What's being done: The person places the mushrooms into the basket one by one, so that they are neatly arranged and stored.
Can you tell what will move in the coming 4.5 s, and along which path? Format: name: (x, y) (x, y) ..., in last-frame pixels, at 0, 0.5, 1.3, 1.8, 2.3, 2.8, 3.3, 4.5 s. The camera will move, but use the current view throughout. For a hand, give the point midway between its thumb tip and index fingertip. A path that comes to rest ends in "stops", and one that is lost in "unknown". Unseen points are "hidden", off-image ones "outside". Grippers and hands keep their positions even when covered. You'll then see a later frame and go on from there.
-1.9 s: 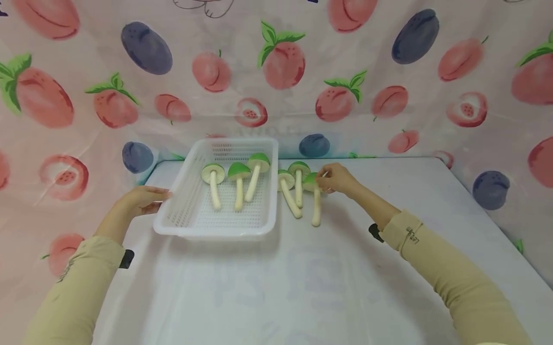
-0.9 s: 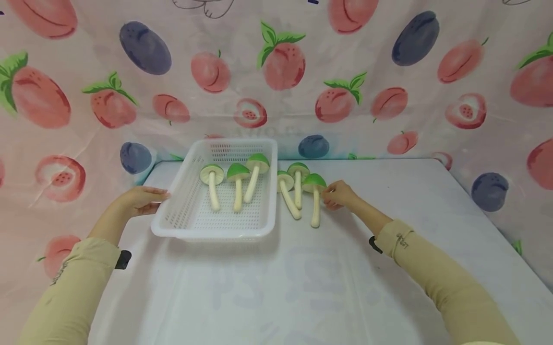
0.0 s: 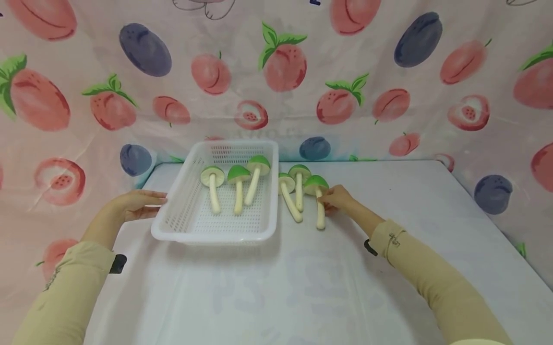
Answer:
green-capped toy mushroom: (320, 199) (320, 191) (301, 180) (278, 172) (247, 170) (229, 170) (210, 159) (222, 187)
right hand: (321, 201) (321, 192) (302, 179) (279, 172) (251, 171) (233, 169) (215, 160) (228, 184)

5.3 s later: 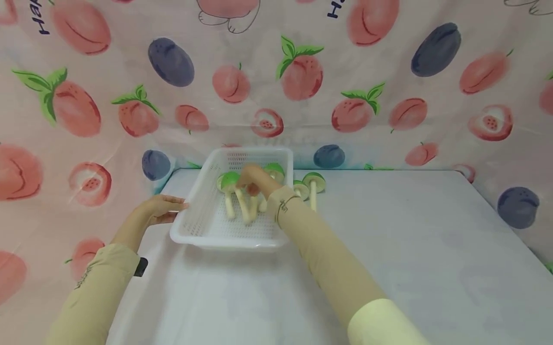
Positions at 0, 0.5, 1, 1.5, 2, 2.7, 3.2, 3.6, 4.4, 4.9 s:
right hand: (242, 186) (243, 183) (252, 181) (277, 175) (306, 173) (322, 178) (325, 185) (322, 187) (317, 189) (314, 190)

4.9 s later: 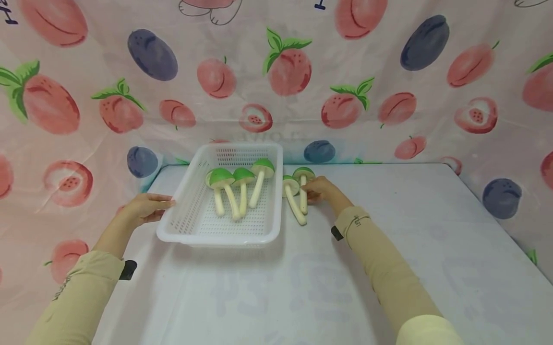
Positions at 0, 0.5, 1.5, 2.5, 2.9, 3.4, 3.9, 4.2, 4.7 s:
green-capped toy mushroom: (303, 188) (306, 186) (299, 174) (275, 172) (261, 180) (238, 186) (223, 187) (218, 190) (210, 195)
right hand: (305, 186) (307, 184) (300, 170) (274, 170) (261, 179) (240, 185) (226, 188) (219, 190) (213, 199)

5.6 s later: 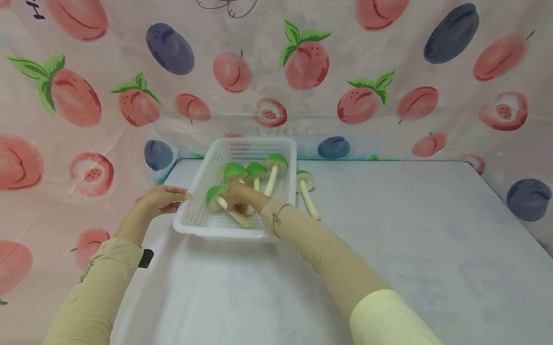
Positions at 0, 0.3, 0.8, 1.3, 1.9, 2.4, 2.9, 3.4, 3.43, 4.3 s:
right hand: (233, 206) (233, 208) (230, 205) (227, 190) (235, 173) (266, 161) (292, 164) (307, 174) (308, 174) (316, 184)

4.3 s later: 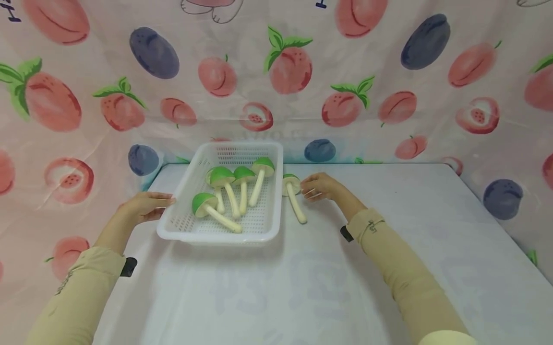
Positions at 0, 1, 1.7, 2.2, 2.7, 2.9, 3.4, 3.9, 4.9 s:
green-capped toy mushroom: (293, 197) (294, 198) (296, 195) (295, 186) (297, 172) (294, 168) (277, 158) (249, 158) (233, 184)
right hand: (302, 186) (291, 195) (293, 190) (296, 178) (299, 164) (296, 160) (278, 152) (252, 148) (242, 174)

